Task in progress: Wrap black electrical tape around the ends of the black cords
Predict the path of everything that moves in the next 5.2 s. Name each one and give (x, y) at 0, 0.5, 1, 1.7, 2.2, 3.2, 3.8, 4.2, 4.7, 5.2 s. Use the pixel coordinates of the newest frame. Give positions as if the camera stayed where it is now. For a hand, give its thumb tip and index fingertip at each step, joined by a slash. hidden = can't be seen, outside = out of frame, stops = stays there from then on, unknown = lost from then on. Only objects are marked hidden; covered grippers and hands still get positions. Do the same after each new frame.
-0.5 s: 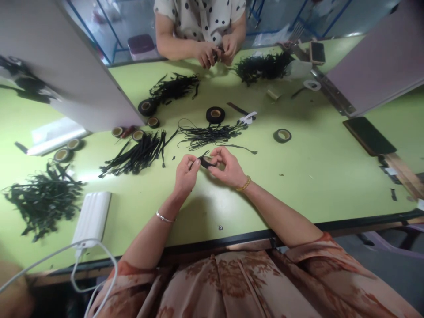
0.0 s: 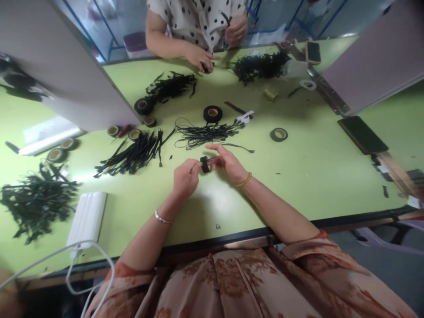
black looped cord: (199, 165) (210, 174) (195, 165) (207, 171) (200, 166) (207, 174) (197, 165) (201, 167) (205, 177) (202, 169)
left hand: (199, 165)/(201, 170) (210, 174)/(207, 180) (196, 157)/(195, 169) (210, 173)/(211, 180) (203, 165)/(201, 175) (211, 173)/(209, 182) (199, 162)/(194, 172) (205, 164)/(199, 178) (211, 176)/(207, 187) (206, 173)/(205, 175)
right hand: (213, 148)/(207, 150) (210, 160)/(219, 149) (210, 161)/(216, 157) (207, 161)/(210, 150) (209, 160)/(219, 154) (207, 161)/(212, 152) (209, 163)/(216, 157) (208, 156)/(205, 156) (205, 165)/(205, 157) (207, 160)/(213, 152)

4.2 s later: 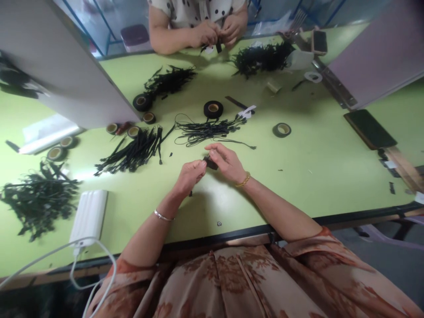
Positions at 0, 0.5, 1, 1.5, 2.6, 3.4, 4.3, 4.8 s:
thin black electrical tape roll: (211, 163) (211, 161) (209, 159) (207, 160) (210, 164) (200, 163) (211, 164) (210, 165)
black looped cord: (201, 164) (205, 175) (203, 166) (199, 160) (202, 164) (195, 157) (200, 173) hidden
left hand: (206, 161)/(200, 175) (212, 174)/(208, 184) (207, 170)/(206, 172) (199, 162)/(198, 164) (201, 162)/(199, 173) (193, 153)/(198, 167) (211, 171)/(209, 179) unknown
right hand: (209, 153)/(206, 152) (206, 162)/(206, 154) (208, 157)/(214, 149) (205, 160)/(209, 161) (203, 166)/(205, 169) (200, 168)/(198, 161) (222, 136)/(219, 140) (207, 133)/(203, 121)

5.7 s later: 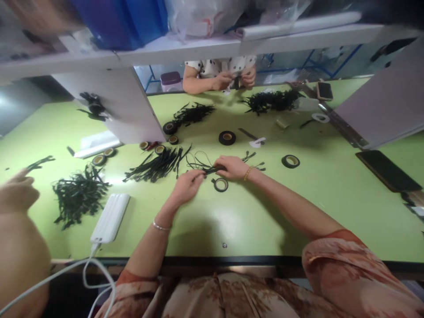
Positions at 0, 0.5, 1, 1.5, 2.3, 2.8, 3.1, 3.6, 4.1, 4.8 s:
black looped cord: hidden (187, 166) (183, 175) (170, 161) hidden hidden hidden hidden hidden hidden
black looped cord: hidden hidden hidden hidden hidden hidden hidden hidden (228, 171) (213, 168)
bunch of thin black cords: (212, 168) (216, 168) (222, 172) (214, 174) (220, 171) (219, 170) (217, 169) (215, 169) stops
left hand: (201, 176)/(204, 176) (194, 179)/(202, 166) (201, 178)/(206, 176) (166, 155)/(180, 160) (208, 186)/(207, 178) (196, 187)/(203, 181) (194, 179)/(198, 175) (200, 180)/(201, 179) (217, 182)/(220, 179) (204, 176)/(204, 177)
right hand: (217, 173)/(215, 168) (234, 173)/(229, 168) (241, 177)/(240, 179) (222, 173)/(220, 176) (232, 175)/(227, 168) (234, 177)/(236, 177) (230, 175)/(230, 175) (232, 177)/(233, 178) (227, 160)/(227, 153) (216, 166)/(220, 167)

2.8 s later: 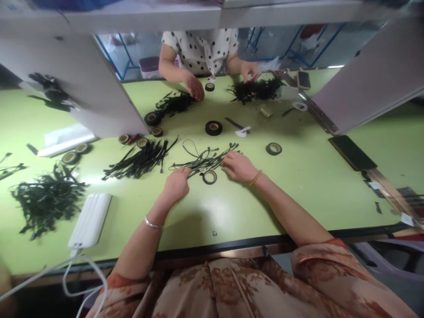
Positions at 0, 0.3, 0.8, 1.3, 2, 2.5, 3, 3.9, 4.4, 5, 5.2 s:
black looped cord: hidden hidden hidden (214, 161) (200, 160) (192, 167) (190, 164) (198, 157) (202, 167) (191, 160) (195, 170)
left hand: (183, 180)/(191, 174) (181, 172)/(185, 169) (187, 173)/(188, 172) (204, 174)/(207, 170) (191, 169)/(191, 170) (192, 168)/(189, 170) (190, 165)/(187, 168) (186, 163)/(182, 161) (199, 177)/(197, 178) (191, 170)/(191, 166) (196, 172)/(195, 168)
right hand: (222, 168)/(223, 168) (217, 166)/(217, 166) (219, 168)/(220, 169) (212, 150)/(213, 143) (202, 158)/(206, 158) (191, 175)/(194, 169) (194, 172)/(197, 167) (215, 146)/(222, 139) (195, 163)/(200, 165) (205, 182)/(207, 183) (205, 178)/(207, 179)

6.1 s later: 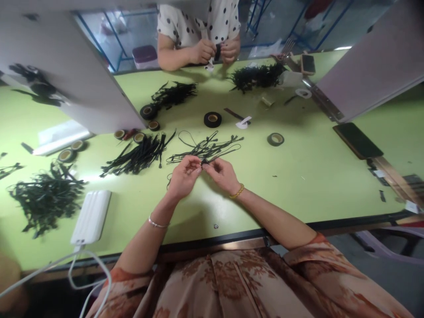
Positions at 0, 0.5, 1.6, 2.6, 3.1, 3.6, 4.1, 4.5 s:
thin black electrical tape roll: (207, 164) (207, 160) (211, 164) (208, 167) (210, 168) (212, 170) (216, 164) (216, 169)
black looped cord: (202, 164) (204, 164) (203, 171) (198, 167) (200, 167) (212, 176) (205, 168) (204, 170)
left hand: (203, 170)/(200, 162) (203, 169)/(202, 167) (204, 175)/(204, 176) (199, 165)/(197, 167) (201, 169)/(200, 170) (209, 178)/(210, 179) (204, 171)/(206, 172) (203, 170)/(202, 175)
right hand: (203, 166)/(214, 173) (204, 168)/(207, 169) (205, 173)/(210, 164) (210, 176)/(213, 174) (213, 178)/(214, 177) (241, 149)/(208, 158) (225, 174)/(218, 159) (215, 176)/(220, 169)

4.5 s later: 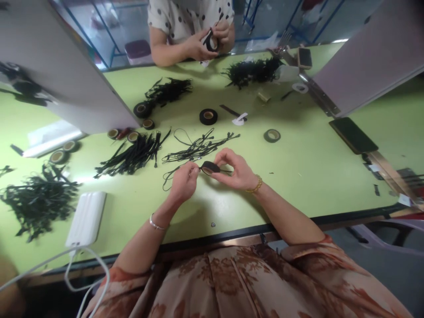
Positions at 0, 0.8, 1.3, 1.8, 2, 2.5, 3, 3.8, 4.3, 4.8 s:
thin black electrical tape roll: (211, 168) (212, 172) (214, 162) (209, 169) (209, 170) (217, 175) (214, 163) (205, 160) (212, 167) (212, 167)
black looped cord: (200, 169) (208, 178) (213, 174) (199, 167) (202, 167) (214, 183) (212, 176) (207, 168) (207, 175) (204, 170)
left hand: (199, 169)/(198, 174) (207, 177)/(203, 186) (210, 178)/(205, 186) (199, 163)/(197, 171) (203, 169)/(202, 175) (216, 182)/(209, 184) (210, 178)/(205, 185) (206, 171)/(209, 172) (205, 176)/(207, 176) (202, 171)/(202, 179)
right hand: (210, 175)/(215, 167) (208, 166)/(215, 167) (212, 162)/(224, 156) (211, 179)/(215, 171) (216, 165)/(221, 164) (207, 174)/(210, 173) (212, 163)/(224, 155) (212, 165)/(211, 154) (216, 170)/(211, 156) (209, 171)/(216, 163)

